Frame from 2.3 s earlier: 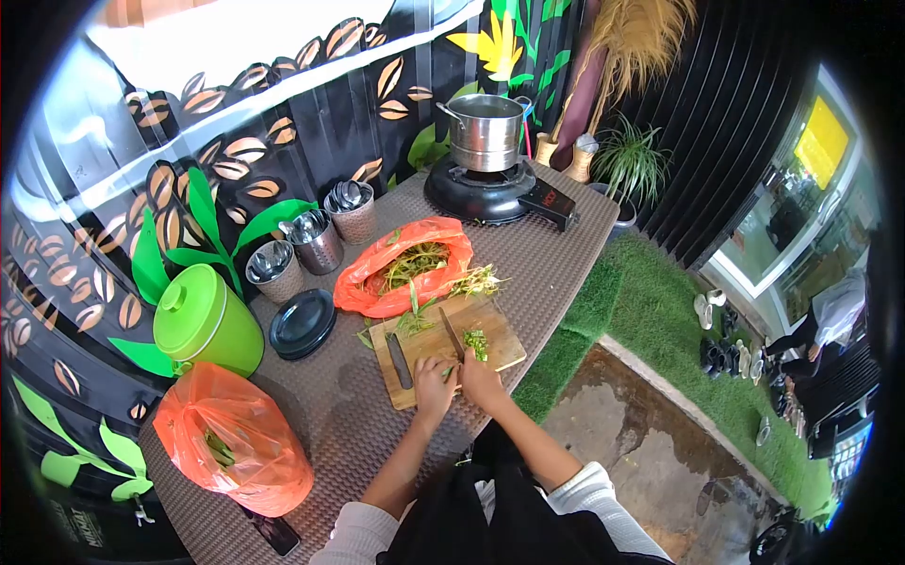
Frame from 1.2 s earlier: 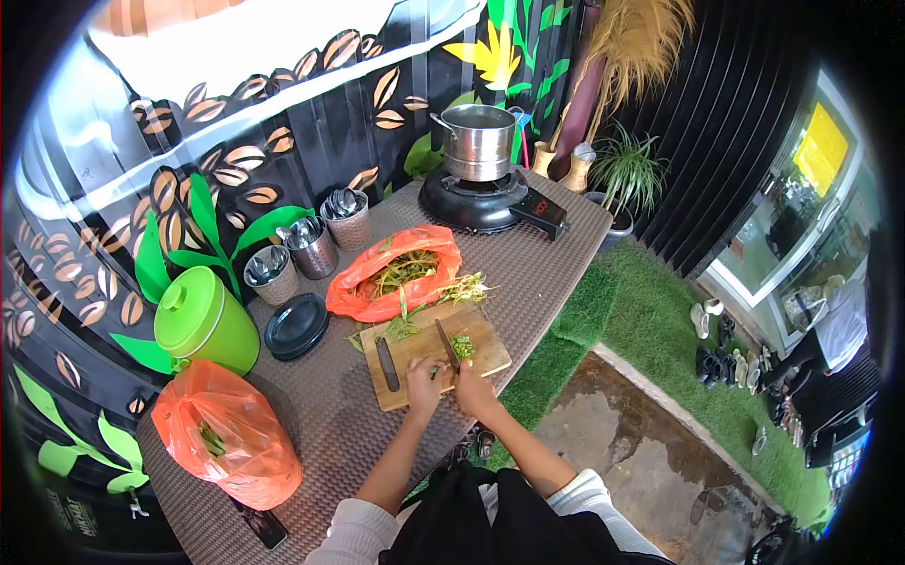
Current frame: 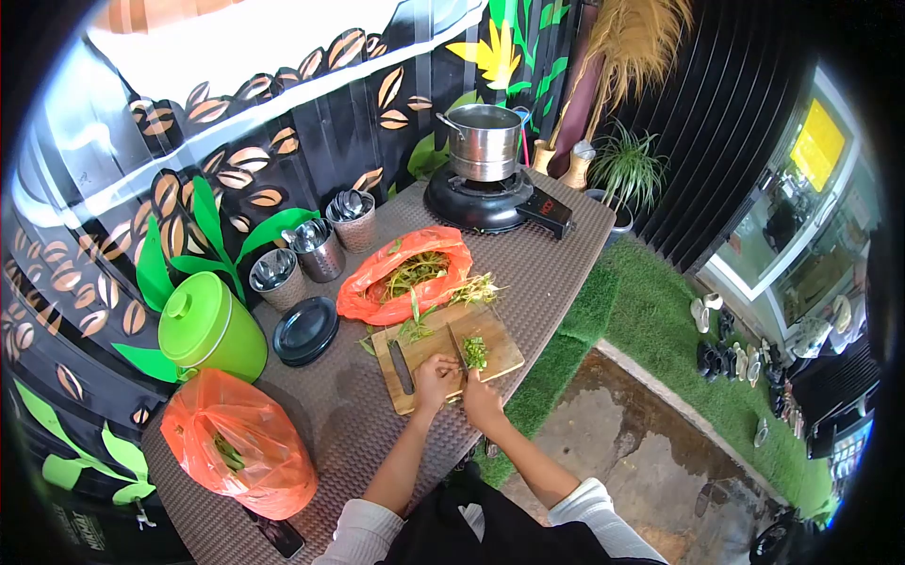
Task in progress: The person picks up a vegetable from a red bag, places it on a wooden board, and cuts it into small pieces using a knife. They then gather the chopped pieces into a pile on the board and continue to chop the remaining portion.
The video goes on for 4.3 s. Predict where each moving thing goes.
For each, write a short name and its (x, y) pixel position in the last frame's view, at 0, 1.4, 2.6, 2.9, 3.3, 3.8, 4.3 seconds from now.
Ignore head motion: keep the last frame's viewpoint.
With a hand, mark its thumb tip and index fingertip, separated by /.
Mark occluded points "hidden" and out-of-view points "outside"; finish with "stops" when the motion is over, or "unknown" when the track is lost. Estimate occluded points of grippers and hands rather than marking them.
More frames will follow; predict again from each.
green vegetable stem: hidden hidden hidden hidden (409, 335) (417, 346) (427, 356)
left hand: (460, 366)/(454, 356) (449, 373)/(447, 365) (446, 372)/(443, 367) (445, 366)/(442, 364) (413, 338)/(409, 331) (423, 344)/(417, 342) (428, 353)/(429, 347)

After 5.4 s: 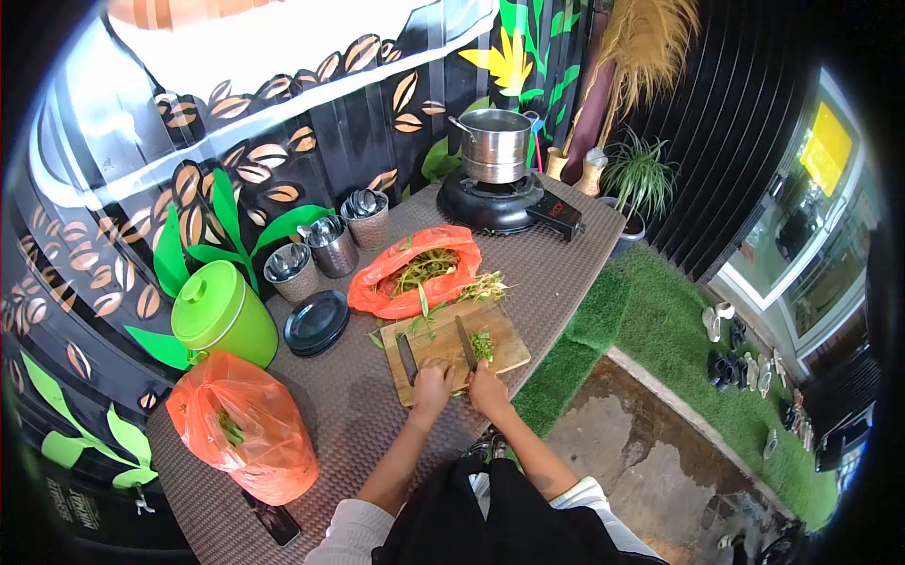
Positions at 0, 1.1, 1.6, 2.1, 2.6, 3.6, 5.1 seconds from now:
right hand: (472, 373)/(484, 362) (480, 376)/(486, 363) (470, 368)/(477, 361) (470, 377)/(477, 367) (463, 378)/(474, 369) (462, 373)/(470, 362) (458, 382)/(466, 376)

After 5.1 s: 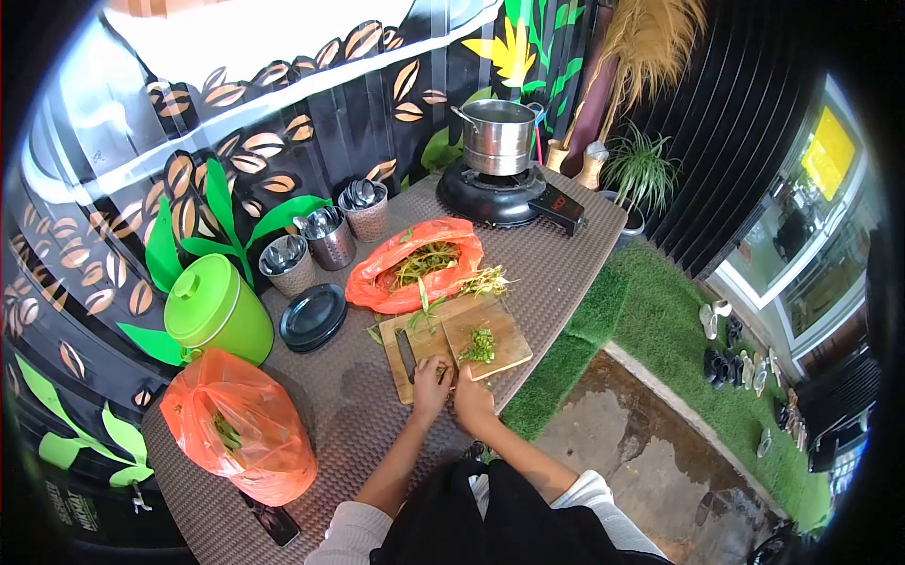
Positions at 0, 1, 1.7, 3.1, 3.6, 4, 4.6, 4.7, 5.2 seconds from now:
green stalk with a long leaf: (423, 292) (423, 292) (423, 292) (423, 292) (423, 292) (425, 294) (434, 304) (442, 306) (447, 316)
left hand: (450, 366)/(445, 362) (456, 360)/(450, 354) (452, 362)/(446, 352) (451, 361)/(445, 354) (435, 329)/(436, 325) (430, 318)/(432, 312) (435, 309)/(437, 304) (441, 317)/(445, 314) (420, 303)/(424, 301)

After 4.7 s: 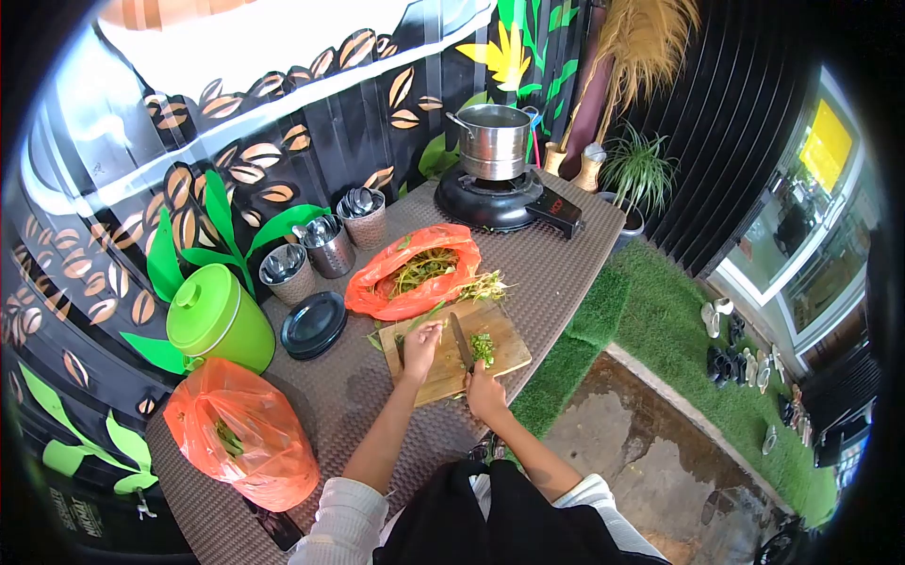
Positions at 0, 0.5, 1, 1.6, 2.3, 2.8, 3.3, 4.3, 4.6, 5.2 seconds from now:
green vegetable stem: hidden (420, 323) (427, 341) (440, 366) (453, 364) (456, 368) (453, 371) (453, 380) stops
left hand: (440, 323)/(443, 320) (417, 310)/(422, 308) (434, 339)/(434, 336) (441, 360)/(440, 357) (455, 363)/(457, 356) (462, 362)/(456, 356) (461, 364)/(454, 362) (456, 371)/(453, 368) stops

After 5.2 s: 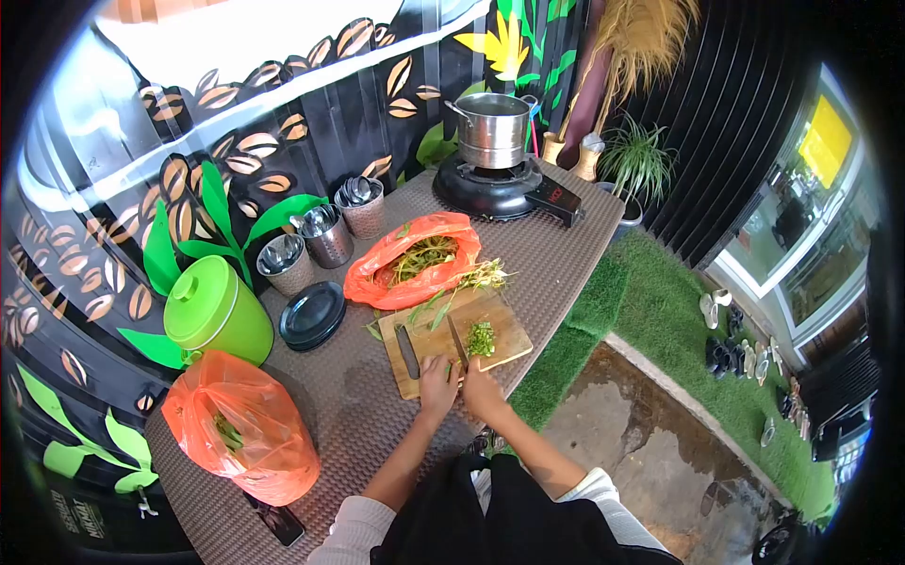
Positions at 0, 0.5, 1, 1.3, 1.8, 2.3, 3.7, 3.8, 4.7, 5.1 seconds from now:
kitchen knife: (458, 342) (455, 341) (468, 339) (471, 340) (467, 342) (464, 340) (457, 337) (458, 342) (454, 347) (473, 330)
green vegetable stem: (451, 370) (447, 370) (447, 371) (452, 360) (456, 363) (453, 363) (448, 365) (449, 366) (447, 369) (450, 351)
left hand: (454, 362)/(451, 358) (454, 361)/(447, 356) (453, 364)/(449, 361) (462, 352)/(458, 348) (461, 356)/(458, 352) (462, 355)/(457, 353) (456, 358)/(450, 353) (454, 358)/(447, 352) (451, 361)/(445, 355) (457, 343)/(451, 340)
right hand: (465, 374)/(473, 366) (464, 376)/(472, 367) (478, 371)/(487, 359) (476, 370)/(490, 363) (470, 376)/(483, 368) (468, 374)/(481, 366) (465, 369)/(476, 363) (464, 373)/(475, 367) (460, 383)/(473, 372) (479, 362)/(493, 355)

